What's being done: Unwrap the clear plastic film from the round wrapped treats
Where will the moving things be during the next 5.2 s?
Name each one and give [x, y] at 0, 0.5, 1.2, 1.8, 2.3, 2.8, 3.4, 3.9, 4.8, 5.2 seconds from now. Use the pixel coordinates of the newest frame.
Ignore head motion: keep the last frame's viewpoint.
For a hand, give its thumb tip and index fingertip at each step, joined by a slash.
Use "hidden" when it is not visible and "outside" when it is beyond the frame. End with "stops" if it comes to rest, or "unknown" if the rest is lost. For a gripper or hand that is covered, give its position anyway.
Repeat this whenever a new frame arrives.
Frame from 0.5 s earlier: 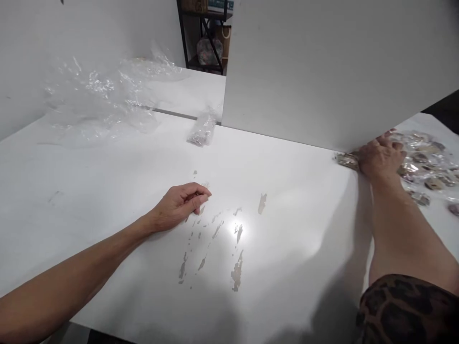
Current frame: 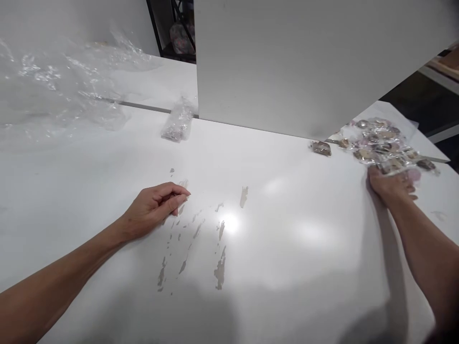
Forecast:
clear plastic film: [179, 120] [179, 120] [179, 120] [189, 162] [179, 243] [183, 232] [180, 197] [183, 205] [166, 241] [165, 239]
left hand: [185, 198]/[188, 200] [185, 198]/[188, 199] [187, 201]/[191, 202] [175, 182]/[163, 152] [195, 224]/[201, 179] [168, 193]/[187, 210] [156, 179]/[164, 181] [170, 216]/[183, 168] [136, 192]/[175, 172] [130, 166]/[153, 170]
right hand: [353, 159]/[386, 146] [327, 149]/[324, 140] [232, 159]/[233, 147] [188, 150]/[205, 149] [161, 227]/[198, 207] [110, 298]/[122, 262] [197, 194]/[210, 187] [190, 202]/[209, 192] [193, 202]/[209, 173] [191, 220]/[209, 180]

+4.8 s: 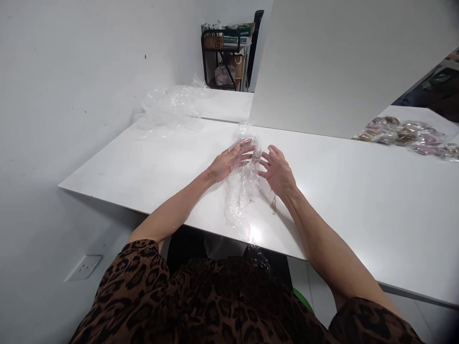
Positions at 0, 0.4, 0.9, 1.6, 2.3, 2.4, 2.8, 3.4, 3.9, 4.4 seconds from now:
clear plastic film: [242, 182] [241, 181] [252, 183] [245, 182] [240, 187] [244, 185] [256, 179] [281, 137] [317, 120] [349, 111]
pink round wrapped treat: hidden hidden hidden [231, 156] [248, 176] [247, 176] [243, 174] [285, 170] [292, 194] [284, 202]
olive-brown round wrapped treat: hidden [250, 145] [247, 148] [244, 153] [267, 151] [270, 151] [275, 156] [282, 163] [288, 169] [288, 169]
left hand: [244, 143]/[254, 140] [233, 137]/[240, 141] [249, 161]/[240, 138] [223, 134]/[233, 139] [248, 152]/[245, 156] [251, 158]/[245, 161] [261, 118]/[254, 133] [302, 2]/[305, 41] outside/[347, 18] [381, 14]/[363, 44]
right hand: [266, 152]/[267, 146] [263, 162]/[269, 148] [267, 161]/[269, 150] [266, 165]/[265, 152] [261, 159]/[267, 156] [265, 156]/[270, 154] [278, 149]/[281, 150] [299, 143]/[301, 144] [303, 141]/[305, 142] [286, 153]/[276, 151]

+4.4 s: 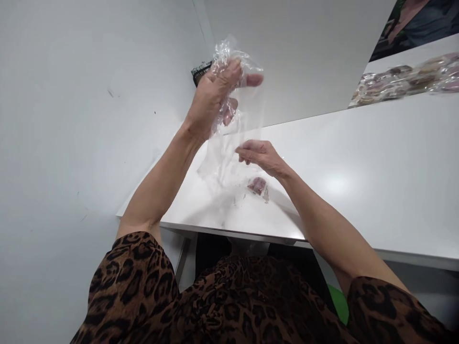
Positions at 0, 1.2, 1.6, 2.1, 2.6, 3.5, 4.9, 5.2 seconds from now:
clear plastic film: [231, 119] [183, 134] [183, 134] hidden hidden hidden hidden hidden
pink round wrapped treat: [257, 186] [257, 186] [259, 195] [249, 167] [243, 162] hidden hidden hidden
olive-brown round wrapped treat: [271, 160] [271, 160] [276, 162] [267, 143] [252, 152] hidden hidden hidden
clear plastic film: hidden hidden hidden [229, 132] [229, 132] [229, 132] [243, 160] [244, 166]
right hand: [238, 151]/[241, 150] [259, 139]/[263, 134] [270, 163]/[279, 155] [262, 144]/[275, 143] [245, 153]/[259, 147] [288, 141]/[298, 138] [249, 164]/[251, 157] [241, 174]/[249, 157]

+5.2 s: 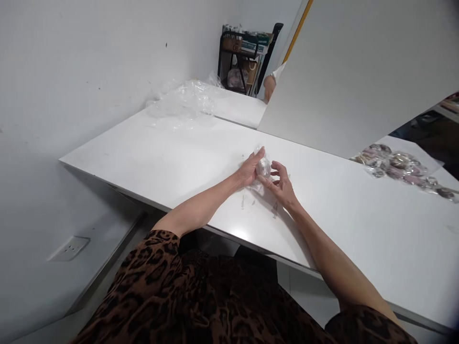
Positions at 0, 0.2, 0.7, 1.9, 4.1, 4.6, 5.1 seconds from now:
clear plastic film: [263, 169] [268, 163] [278, 165] [284, 175] [292, 199] [294, 197] [273, 204]
dark brown round wrapped treat: hidden hidden hidden hidden [260, 189] [286, 176] [280, 184]
left hand: [266, 146]/[266, 153] [277, 160]/[273, 156] [265, 163]/[263, 163] [278, 164]/[267, 170] [270, 154]/[261, 167] [254, 139]/[253, 152] [283, 165]/[277, 167]
right hand: [261, 178]/[270, 162] [267, 174]/[271, 163] [296, 162]/[289, 167] [297, 162]/[297, 174] [276, 180]/[271, 172] [309, 154]/[312, 163] [295, 153]/[303, 167]

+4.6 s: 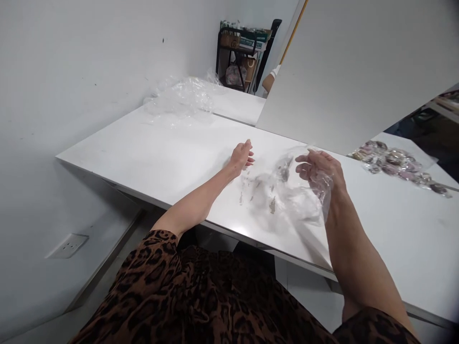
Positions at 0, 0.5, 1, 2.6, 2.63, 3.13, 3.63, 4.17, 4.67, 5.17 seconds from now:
clear plastic film: [290, 191] [273, 196] [290, 199] [307, 120] [294, 126] [225, 120] [207, 122] stops
dark brown round wrapped treat: [284, 172] [277, 180] [276, 200] [283, 215] [283, 215] [283, 215] [283, 211] [288, 192] [296, 202] hidden
pinkish-brown round wrapped treat: hidden [285, 166] [261, 194] [269, 188] [269, 188] [269, 188] [269, 188] [275, 186] [303, 196] hidden
left hand: [252, 135]/[251, 149] [280, 160]/[275, 163] [264, 141]/[257, 139] [287, 163]/[278, 132] [287, 162]/[280, 136] [218, 109]/[225, 114] unknown
right hand: [305, 149]/[309, 158] [292, 148]/[299, 163] [301, 145]/[306, 155] [402, 4]/[407, 28] [370, 28]/[375, 50] [295, 187]/[294, 184] [277, 213]/[280, 202] [284, 190]/[287, 192] [299, 196]/[304, 190] [372, 154]/[382, 155]

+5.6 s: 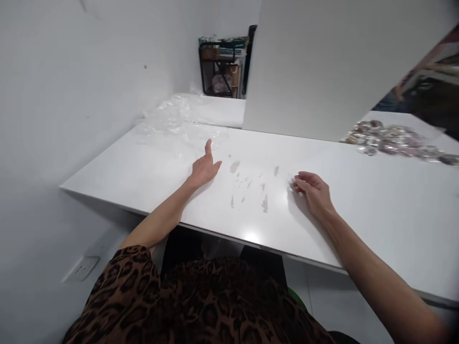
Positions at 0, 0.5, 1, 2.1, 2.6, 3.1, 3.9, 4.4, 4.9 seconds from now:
clear plastic film: [190, 139] [194, 128] hidden [171, 114] stops
clear plastic film with round treats: hidden [236, 102] [236, 102] [251, 179] [256, 169] [259, 168] [247, 163] [246, 184] [246, 190]
left hand: [220, 163]/[210, 144] [190, 139]/[191, 140] unknown
right hand: [294, 179]/[298, 174] [291, 175]/[295, 171] [291, 175]/[292, 171] [264, 183]/[271, 160] [287, 138]/[284, 153] [288, 148]/[286, 160] [266, 157]/[268, 157] [265, 164]/[264, 156] [304, 143]/[290, 152]

